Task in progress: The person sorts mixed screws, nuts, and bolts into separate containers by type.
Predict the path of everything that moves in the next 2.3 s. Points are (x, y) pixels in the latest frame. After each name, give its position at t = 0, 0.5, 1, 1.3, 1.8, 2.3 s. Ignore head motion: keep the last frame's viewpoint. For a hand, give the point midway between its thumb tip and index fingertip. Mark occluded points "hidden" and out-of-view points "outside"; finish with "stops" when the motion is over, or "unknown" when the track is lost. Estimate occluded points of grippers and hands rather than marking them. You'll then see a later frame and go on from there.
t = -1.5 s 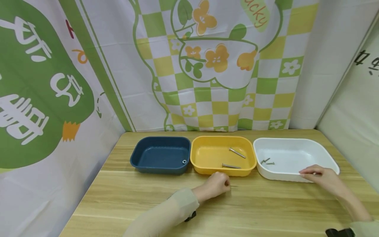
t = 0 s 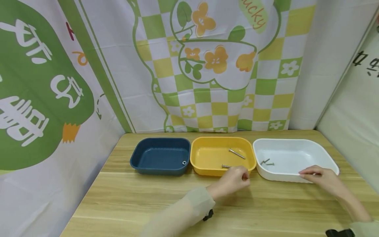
thin metal screw: (253, 178) (259, 174) (264, 172) (266, 170) (271, 169) (273, 167)
left hand: (249, 179) (255, 175) (259, 173) (263, 171) (267, 169) (269, 167)

